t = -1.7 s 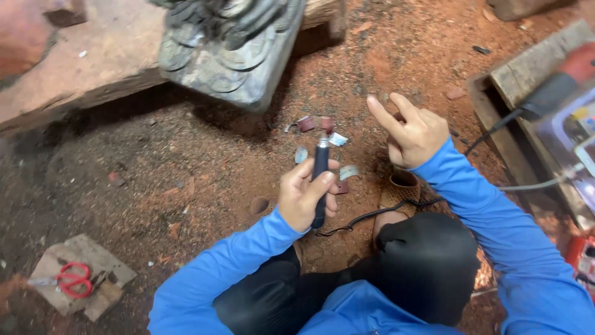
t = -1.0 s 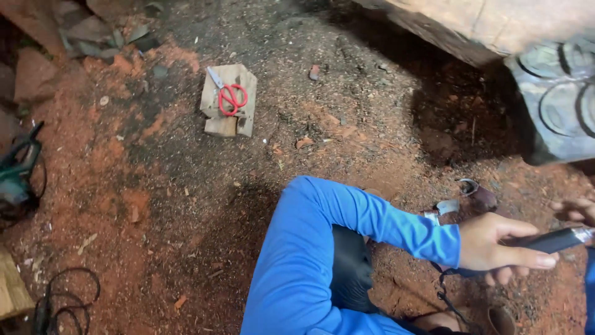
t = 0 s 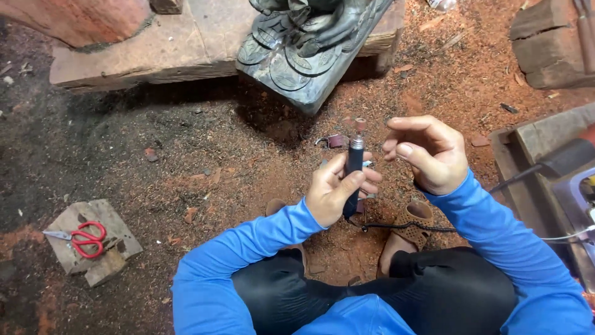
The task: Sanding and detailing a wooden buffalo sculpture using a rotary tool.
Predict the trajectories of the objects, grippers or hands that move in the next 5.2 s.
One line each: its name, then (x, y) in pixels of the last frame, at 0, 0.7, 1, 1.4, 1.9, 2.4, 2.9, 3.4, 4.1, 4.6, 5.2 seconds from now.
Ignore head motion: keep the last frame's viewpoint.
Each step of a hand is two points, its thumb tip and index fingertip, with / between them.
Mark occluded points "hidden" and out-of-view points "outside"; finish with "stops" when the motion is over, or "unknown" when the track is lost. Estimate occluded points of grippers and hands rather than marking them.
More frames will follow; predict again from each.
black rotary tool with sanding tip: (354, 172) (369, 172) (357, 157) (361, 158) (331, 144) (343, 163) (361, 182) (357, 183) (353, 176) stops
left hand: (359, 172)/(367, 153) (376, 174)/(385, 160) (366, 155)/(372, 140) (376, 159)/(373, 146) (337, 129)/(339, 124) (352, 151)/(358, 151) (401, 189)/(398, 176) (398, 184)/(396, 172) (389, 174)/(386, 164) (387, 177)/(383, 165) (383, 174)/(380, 166)
right hand: (405, 152)/(398, 129) (402, 160)/(413, 102) (377, 192)/(361, 148) (369, 190)/(359, 172) (409, 155)/(403, 146) (428, 169)/(424, 171) (411, 181)/(410, 185) (400, 182)/(400, 185) (395, 173)/(391, 173) (393, 171)/(389, 172) (390, 173)/(385, 173)

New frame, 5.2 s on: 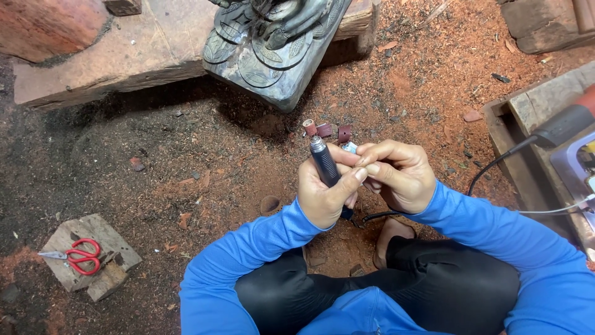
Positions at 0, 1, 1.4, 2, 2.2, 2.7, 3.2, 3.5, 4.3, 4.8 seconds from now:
black rotary tool with sanding tip: (328, 170) (326, 172) (323, 168) (338, 178) (342, 179) (349, 181) (343, 177) stops
left hand: (363, 169)/(359, 160) (359, 172)/(353, 162) (349, 164)/(347, 160) (352, 170)/(348, 179) (357, 172)/(353, 178) (356, 161)/(363, 166) (346, 155)/(355, 163) stops
right hand: (370, 166)/(365, 166) (363, 165)/(359, 167) (360, 168)/(353, 174) outside outside outside outside outside outside outside

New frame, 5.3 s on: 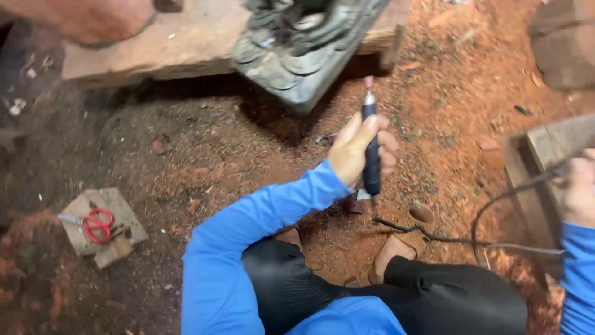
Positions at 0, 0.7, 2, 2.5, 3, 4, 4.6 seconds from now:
black rotary tool with sanding tip: (371, 144) (357, 93) (343, 75) (341, 74) (345, 72) (344, 98) (386, 106)
left hand: (376, 120)/(385, 123) (333, 71)/(358, 66) (322, 64)/(349, 58) (323, 65)/(345, 62) (328, 64)/(348, 66) (328, 95)/(351, 73) (290, 185)/(302, 172)
right hand: (558, 159)/(563, 148) (380, 128)/(368, 82) (339, 104)/(330, 75) (341, 103)/(333, 74) (344, 100)/(339, 71) (345, 141)/(346, 110) (377, 141)/(401, 83)

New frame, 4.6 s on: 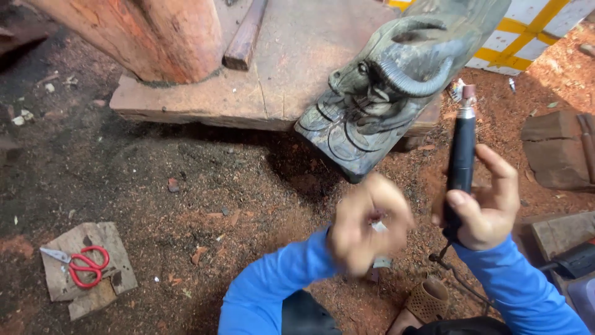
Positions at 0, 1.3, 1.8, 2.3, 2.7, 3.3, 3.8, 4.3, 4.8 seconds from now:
black rotary tool with sanding tip: (461, 167) (382, 133) (388, 138) (419, 152) (395, 144) (404, 152) (374, 169) (384, 162) (418, 144)
left hand: (401, 234)/(410, 223) (376, 125)/(385, 130) (387, 131)/(395, 134) (418, 149)/(423, 144) (388, 128)/(395, 131) (400, 139)/(408, 137) (363, 133)/(385, 140) (366, 118)/(392, 122) (390, 118)/(398, 116)
right hand: (449, 198)/(477, 150) (377, 156)/(391, 119) (378, 159)/(397, 127) (408, 171)/(425, 140) (395, 159)/(402, 122) (403, 174)/(411, 135) (369, 203)/(362, 163) (368, 173)/(374, 151) (405, 159)/(407, 127)

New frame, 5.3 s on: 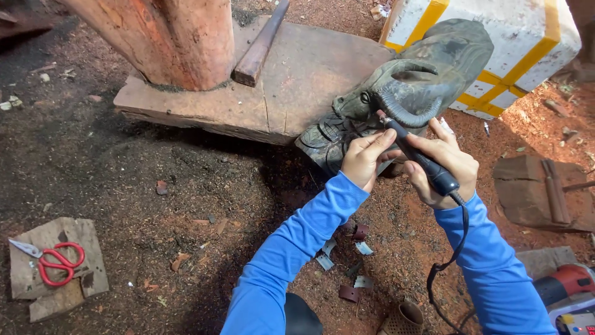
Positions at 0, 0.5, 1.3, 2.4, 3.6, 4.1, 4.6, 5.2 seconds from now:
black rotary tool with sanding tip: (416, 152) (413, 153) (406, 151) (416, 162) (422, 173) (434, 175) (440, 176) (419, 223)
left hand: (394, 134)/(400, 133) (392, 131)/(399, 131) (389, 127)/(398, 127) (395, 138)/(401, 140) (402, 146)/(409, 151) (417, 144)/(427, 150) (420, 146)/(434, 150) (418, 200)/(424, 197)
right hand: (408, 162)/(409, 139) (402, 161)/(402, 139) (394, 163)/(395, 137) (401, 168)/(404, 145) (409, 176)/(414, 153) (420, 179)/(428, 157) (431, 179)/(439, 158) (429, 242)/(420, 208)

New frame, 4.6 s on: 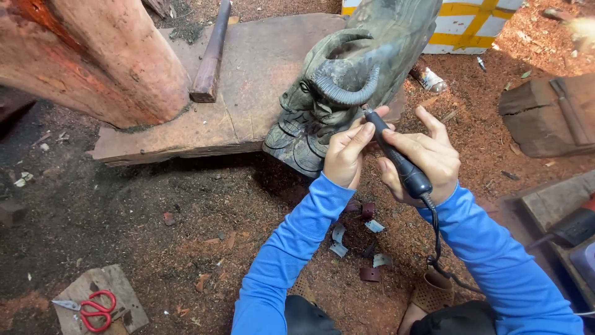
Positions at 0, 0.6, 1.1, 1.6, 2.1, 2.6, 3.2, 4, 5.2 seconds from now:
black rotary tool with sanding tip: (395, 152) (400, 199) (348, 169) (352, 167) (361, 162) (364, 156) (458, 116) (443, 32) (477, 82)
dark wooden buffalo sculpture: (358, 70) (358, 70) (358, 70) (358, 70) (358, 70) (358, 70) (358, 70) (362, 61) (370, 101)
left hand: (371, 125)/(388, 124) (392, 177)/(400, 171) (336, 157)/(345, 157) (341, 155)/(349, 155) (352, 150)/(359, 151) (358, 147)/(366, 148) (378, 173)/(371, 153) (342, 173)/(285, 123) (305, 171)/(267, 128)
right hand: (382, 160)/(385, 135) (414, 216)/(400, 183) (350, 182)/(342, 157) (356, 181)/(347, 156) (364, 176)/(358, 151) (369, 173)/(365, 148) (437, 128)/(450, 116) (435, 31)/(433, 16) (475, 69)/(475, 66)

